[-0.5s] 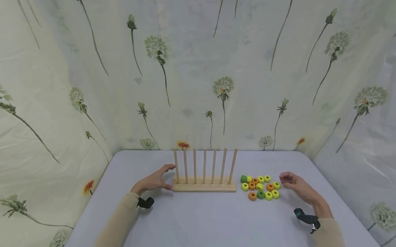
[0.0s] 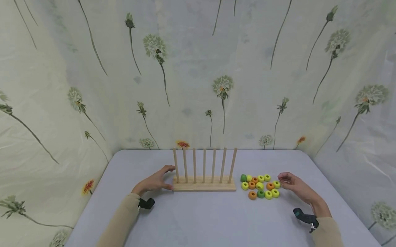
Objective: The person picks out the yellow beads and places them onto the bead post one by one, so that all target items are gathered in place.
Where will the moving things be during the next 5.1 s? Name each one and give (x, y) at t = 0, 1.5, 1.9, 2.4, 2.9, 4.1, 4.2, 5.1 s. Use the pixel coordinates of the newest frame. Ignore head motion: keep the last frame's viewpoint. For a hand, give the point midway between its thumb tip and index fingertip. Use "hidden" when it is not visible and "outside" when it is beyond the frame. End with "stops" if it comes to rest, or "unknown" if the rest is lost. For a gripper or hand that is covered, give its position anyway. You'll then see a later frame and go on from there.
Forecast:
yellow bead: (277, 185) (276, 184) (276, 184) (276, 184) (277, 183) (280, 174) (279, 173) (259, 175)
right hand: (282, 179) (279, 181) (279, 182) (279, 182) (280, 181) (283, 171) (282, 170) (264, 172)

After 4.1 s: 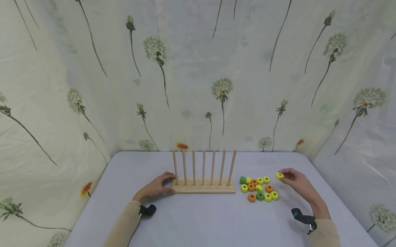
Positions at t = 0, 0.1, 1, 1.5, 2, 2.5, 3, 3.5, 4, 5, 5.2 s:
yellow bead: (280, 176) (278, 175) (259, 177) (253, 177) (252, 168) (250, 159) (247, 148) (242, 145) (238, 146) (235, 149) (235, 149)
right hand: (283, 173) (282, 172) (263, 174) (257, 174) (257, 167) (255, 158) (252, 148) (248, 145) (244, 145) (241, 148) (241, 149)

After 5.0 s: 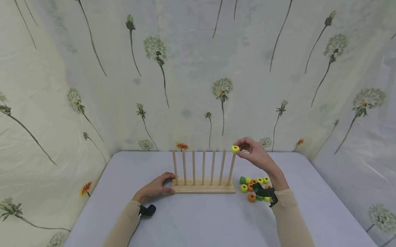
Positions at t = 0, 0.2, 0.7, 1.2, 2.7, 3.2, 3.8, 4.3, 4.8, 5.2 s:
yellow bead: (235, 149) (235, 149) (235, 150) (228, 184) stops
right hand: (241, 148) (241, 149) (241, 150) (241, 150) (247, 150) (253, 152) (266, 157) (275, 163) (278, 171) (280, 182)

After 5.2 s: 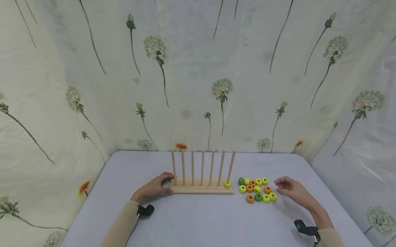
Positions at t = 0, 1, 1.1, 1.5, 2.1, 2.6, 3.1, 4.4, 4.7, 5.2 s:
yellow bead: (273, 197) (273, 197) (273, 197) (273, 197) (272, 197) (273, 196) (273, 192) (261, 164) (257, 157) (252, 148)
right hand: (279, 183) (278, 191) (278, 192) (277, 193) (276, 194) (276, 193) (276, 189) (266, 163) (262, 156) (256, 148)

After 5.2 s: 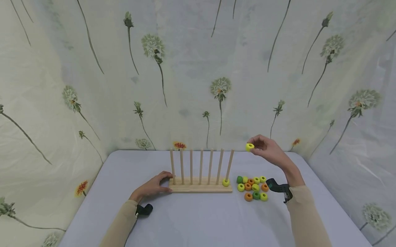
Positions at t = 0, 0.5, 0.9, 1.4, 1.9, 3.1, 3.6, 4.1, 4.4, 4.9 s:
yellow bead: (250, 147) (244, 144) (238, 145) (234, 146) (233, 147) (233, 149) (231, 154) (226, 180) stops
right hand: (255, 146) (249, 144) (243, 144) (239, 145) (238, 146) (239, 149) (238, 149) (238, 149) (238, 149) (242, 149)

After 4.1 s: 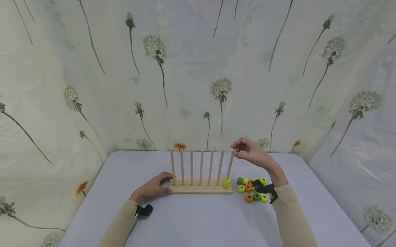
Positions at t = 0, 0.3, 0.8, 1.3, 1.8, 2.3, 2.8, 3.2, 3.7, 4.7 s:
right hand: (239, 150) (239, 150) (243, 150) (250, 152) (261, 158) (270, 163) (272, 168) (272, 173) (269, 176) (267, 178)

